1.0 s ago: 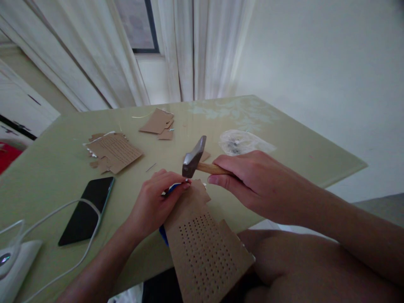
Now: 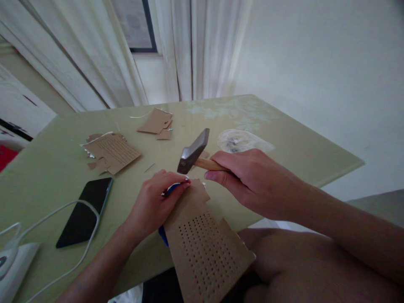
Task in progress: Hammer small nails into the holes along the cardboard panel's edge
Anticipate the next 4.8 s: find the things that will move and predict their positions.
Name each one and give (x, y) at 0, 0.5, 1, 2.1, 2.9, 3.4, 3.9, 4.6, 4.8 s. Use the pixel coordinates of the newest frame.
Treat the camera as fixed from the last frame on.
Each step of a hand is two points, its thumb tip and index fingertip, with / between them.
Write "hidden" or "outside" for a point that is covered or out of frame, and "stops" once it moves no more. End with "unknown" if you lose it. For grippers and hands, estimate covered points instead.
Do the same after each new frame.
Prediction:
wooden-handled hammer: (216, 167) (207, 175) (208, 174) (222, 184) (220, 179) (219, 176) stops
perforated cardboard panel: (201, 242) (201, 241) (202, 241) (192, 243) (199, 242) stops
small steel nail: (149, 167) (149, 167) (149, 167) (149, 167) (149, 167) (150, 167) (157, 164) (168, 184) (168, 184)
left hand: (185, 183)/(188, 184) (187, 185)/(192, 188) (194, 192)/(189, 179) (184, 199)/(189, 184) (165, 245)/(183, 182) (149, 166)/(147, 165) (156, 165)/(159, 164) (169, 187)/(170, 189) (170, 186)/(170, 187)
right hand: (205, 173)/(219, 181) (205, 180)/(218, 187) (205, 180)/(217, 187) (201, 194)/(208, 188) (200, 190)/(207, 183) (199, 189)/(206, 181) (200, 188)/(209, 181) stops

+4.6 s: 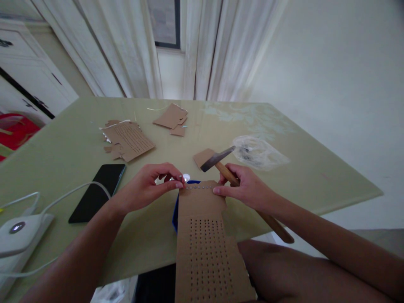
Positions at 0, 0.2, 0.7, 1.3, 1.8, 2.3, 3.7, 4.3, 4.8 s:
wooden-handled hammer: (235, 182) (235, 182) (235, 182) (225, 173) (216, 169) (213, 178) (225, 171) (213, 168) (210, 174)
right hand: (213, 190)/(222, 185) (214, 190)/(222, 185) (214, 190)/(222, 185) (212, 175)/(227, 186) (203, 174)/(214, 186) (204, 181)/(219, 192) (209, 176)/(220, 180) (201, 172)/(214, 184) (200, 178)/(216, 190)

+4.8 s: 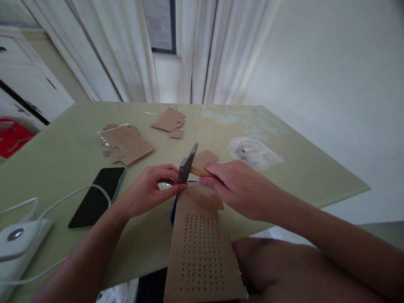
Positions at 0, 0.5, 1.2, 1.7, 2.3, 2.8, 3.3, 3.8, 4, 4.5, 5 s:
wooden-handled hammer: (208, 174) (203, 179) (204, 182) (228, 169) (227, 171) (222, 169) (229, 175) (229, 175) hidden hidden hidden
perforated cardboard panel: (200, 239) (200, 241) (201, 242) (204, 236) (190, 235) (154, 228) (164, 235) (181, 235) (187, 235) (185, 222) (180, 222)
left hand: (186, 186)/(188, 186) (187, 201)/(188, 187) (189, 200)/(187, 189) (188, 189)/(185, 183) (181, 182)/(176, 182) (166, 172)/(169, 173) (170, 175)/(174, 174) (171, 178)/(171, 178) (175, 178)/(175, 169) (181, 190)/(188, 182) (174, 187)/(185, 177)
right hand: (199, 178)/(215, 188) (196, 183)/(209, 190) (197, 186)/(208, 192) (213, 168)/(224, 180) (223, 169)/(220, 167) (222, 169)/(220, 167) (228, 143)/(213, 144) (188, 190)/(178, 177) (196, 186)/(189, 179) (207, 183)/(192, 159) (212, 178)/(196, 158)

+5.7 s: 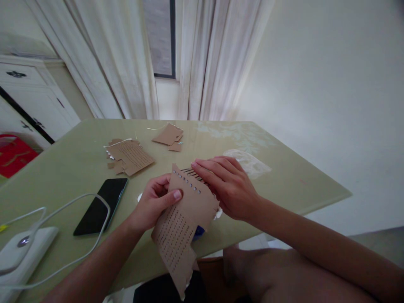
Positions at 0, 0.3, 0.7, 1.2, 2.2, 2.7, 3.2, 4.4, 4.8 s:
perforated cardboard panel: (182, 223) (183, 223) (182, 223) (182, 225) (183, 222) (186, 210) (186, 209) (218, 213) (214, 211)
pair of steel nails: hidden hidden hidden hidden (198, 196) (198, 196) hidden hidden (212, 169)
left hand: (181, 193)/(185, 187) (181, 194)/(184, 189) (183, 194)/(184, 192) (185, 194)/(187, 191) (188, 193)/(189, 191) (179, 183)/(177, 184) (181, 190)/(179, 190) (208, 161)/(194, 168) (218, 169)/(197, 176)
right hand: (202, 184)/(191, 168) (202, 184)/(190, 167) (202, 185)/(189, 167) (203, 184)/(188, 167) (204, 187)/(185, 170) (217, 173)/(211, 158) (201, 182)/(198, 182) (204, 180)/(208, 160) (201, 179)/(201, 179)

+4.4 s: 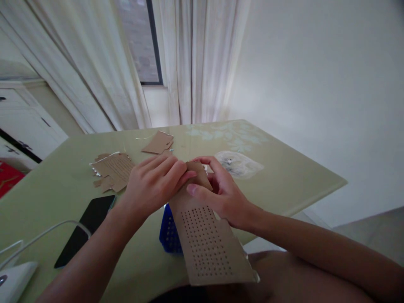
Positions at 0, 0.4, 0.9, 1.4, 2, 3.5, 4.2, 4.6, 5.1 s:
perforated cardboard panel: (203, 227) (199, 226) (207, 214) (211, 211) (217, 215) (215, 215) (211, 205) (215, 207) (213, 204)
pair of steel nails: hidden (195, 179) (164, 166) (155, 188) (155, 189) hidden hidden hidden hidden
few steel nails: hidden hidden hidden hidden hidden hidden hidden (185, 162) (155, 187)
left hand: (191, 170)/(178, 179) (201, 178)/(180, 188) (164, 158)/(155, 167) (163, 185)/(150, 192) (165, 161)/(162, 169) (182, 161)/(183, 167) (183, 163)/(184, 151) (184, 169)/(190, 171) (158, 181)/(154, 182)
right hand: (185, 192)/(191, 169) (184, 191)/(184, 191) (196, 177)/(193, 163) (199, 175)/(199, 164) (202, 171)/(198, 163) (209, 167)/(200, 158) (207, 166)/(203, 162) (205, 166)/(201, 160) (205, 165)/(205, 167)

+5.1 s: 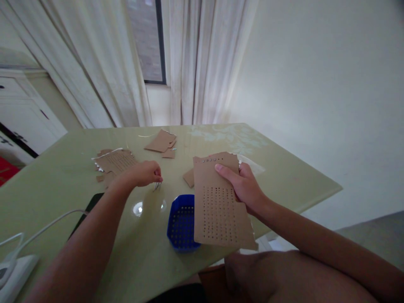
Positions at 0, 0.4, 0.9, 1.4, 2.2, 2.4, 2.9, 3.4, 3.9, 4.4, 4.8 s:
perforated cardboard panel: (220, 202) (220, 204) (228, 214) (227, 217) (221, 204) (219, 206) (224, 214) (227, 207) (225, 210) (226, 215) (230, 220)
small bunch of steel nails: hidden hidden hidden hidden hidden hidden (201, 172) (160, 177) (160, 183) hidden hidden
left hand: (160, 179)/(156, 180) (165, 179)/(159, 178) (199, 162)/(200, 165) (199, 164)/(200, 169) (184, 148)/(193, 140) (203, 166)/(194, 163) (204, 174)/(189, 181) (168, 163)/(157, 173) (165, 180)/(154, 185) (195, 158)/(193, 161) (205, 180)/(213, 175)
right hand: (214, 164)/(212, 166) (213, 166)/(209, 164) (223, 163)/(210, 158) (220, 167)/(208, 160) (217, 164)/(210, 160) (212, 169)/(206, 164) (208, 177)/(206, 178) (214, 167)/(215, 172) (211, 170)/(214, 178) (215, 172)/(209, 165) (219, 171)/(217, 168)

